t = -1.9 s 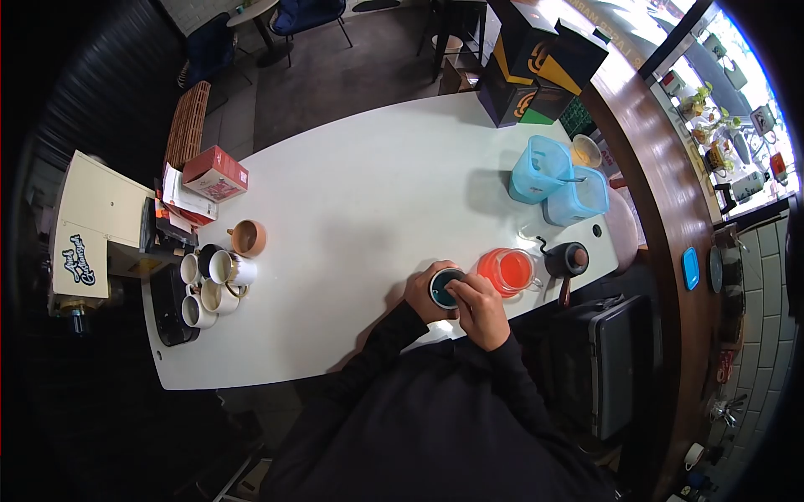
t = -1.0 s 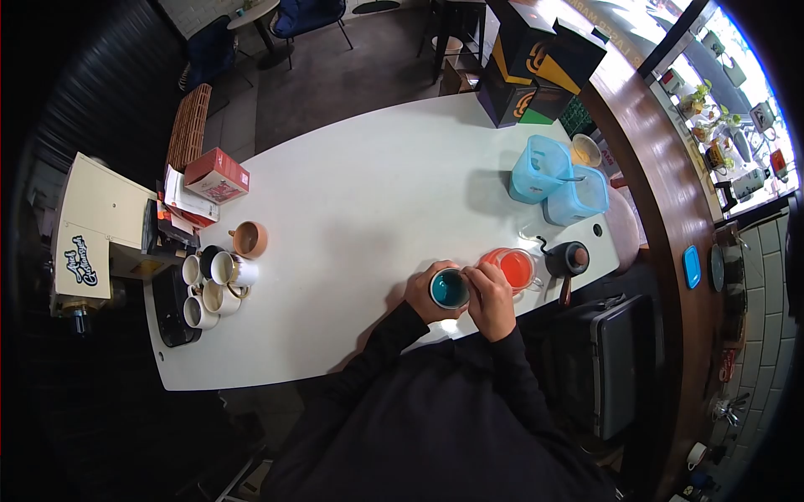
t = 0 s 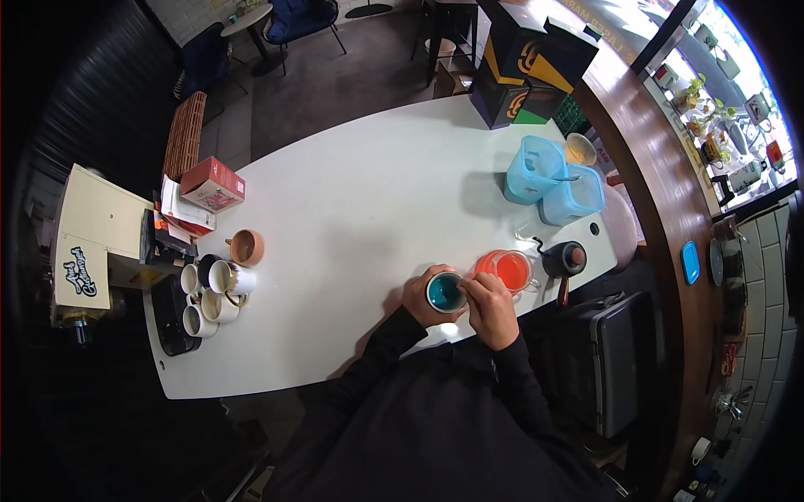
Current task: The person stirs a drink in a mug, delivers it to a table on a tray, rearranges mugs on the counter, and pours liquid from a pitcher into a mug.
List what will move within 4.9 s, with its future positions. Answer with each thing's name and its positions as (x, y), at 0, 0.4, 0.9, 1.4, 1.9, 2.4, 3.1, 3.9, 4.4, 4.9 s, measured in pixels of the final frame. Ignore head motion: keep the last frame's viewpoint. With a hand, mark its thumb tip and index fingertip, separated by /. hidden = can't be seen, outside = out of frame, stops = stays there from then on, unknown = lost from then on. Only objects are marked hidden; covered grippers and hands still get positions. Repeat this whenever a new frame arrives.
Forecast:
right hand: (465, 292)/(463, 285) (460, 287)/(457, 278) (461, 297)/(458, 290) (461, 288)/(458, 281) (461, 297)/(457, 290) (457, 286)/(455, 278) (461, 293)/(459, 285) (456, 299)/(454, 292) (452, 288)/(451, 280) (448, 291)/(448, 286)

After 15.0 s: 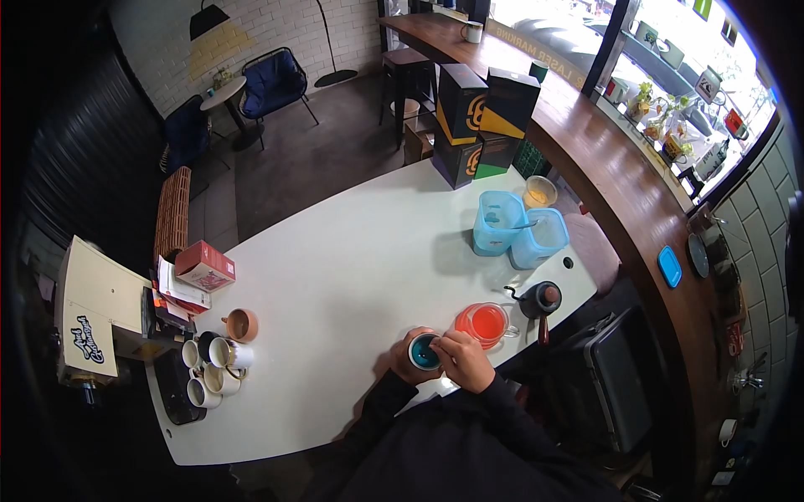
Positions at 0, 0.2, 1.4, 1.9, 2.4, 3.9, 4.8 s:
small metal spoon: (428, 349) (433, 344) (483, 323) (491, 321) (500, 321) stops
right hand: (435, 350)/(434, 345) (440, 346)/(439, 341) (503, 320)/(499, 317) (515, 317)/(511, 317) (518, 314)/(516, 314) (507, 318)/(508, 315) (509, 319)/(509, 309)

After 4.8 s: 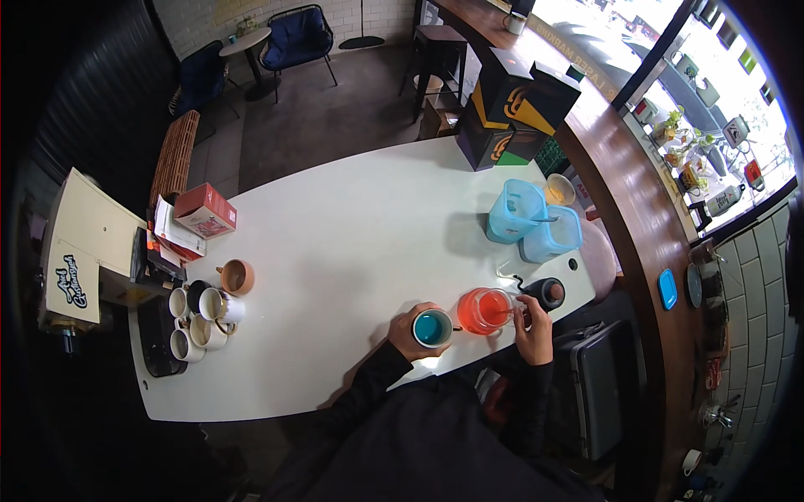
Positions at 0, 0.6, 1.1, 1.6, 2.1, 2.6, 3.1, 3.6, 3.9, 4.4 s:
white mug with gold handle and blue drink: (432, 329) (432, 328) (431, 328) (432, 327) (430, 330) (431, 329) (431, 329) (433, 334) (468, 384) outside
left hand: (449, 343)/(437, 308) (449, 343)/(437, 308) (446, 342)/(437, 309) (450, 350)/(435, 307) (398, 330)/(402, 296) (377, 338)/(377, 314) (397, 338)/(396, 322) (408, 337)/(411, 328) (451, 367)/(458, 363) (498, 498)/(498, 495)
right hand: (517, 309)/(519, 298) (521, 308)/(524, 295) (544, 295)/(540, 294) (465, 329)/(464, 321) (445, 345)/(449, 316) (442, 350)/(448, 317) (437, 349)/(450, 333) (430, 358)/(442, 353) (465, 405)/(479, 409) outside

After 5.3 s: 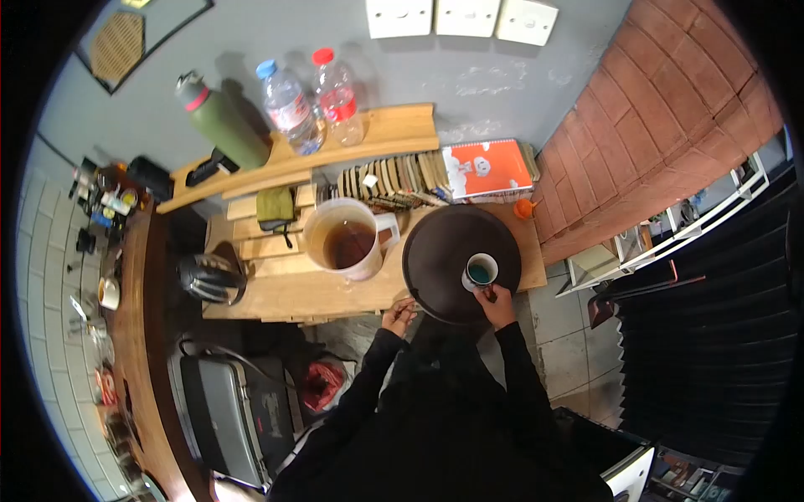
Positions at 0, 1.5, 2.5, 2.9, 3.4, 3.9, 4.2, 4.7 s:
white mug with gold handle and blue drink: (480, 271) (463, 255) (513, 290) (567, 334) (630, 363) (663, 395) (685, 401) (698, 408)
round dark brown serving tray: (461, 264) (464, 267) (507, 302) (557, 345) (619, 374) (656, 401) (680, 403) (696, 408)
left hand: (409, 307)/(412, 299) (421, 265)/(398, 257) (464, 281)/(458, 257) (534, 303)/(543, 286) (623, 328)/(631, 316) (673, 358)/(675, 355) (701, 366)/(701, 367) (714, 384)/(714, 385)
right hand: (475, 288)/(489, 298) (510, 258)/(515, 254) (565, 316)/(572, 311) (589, 384)/(593, 384) (632, 411)/(632, 410) (656, 437)/(648, 441) (668, 441)/(662, 446) (680, 444)/(673, 445)

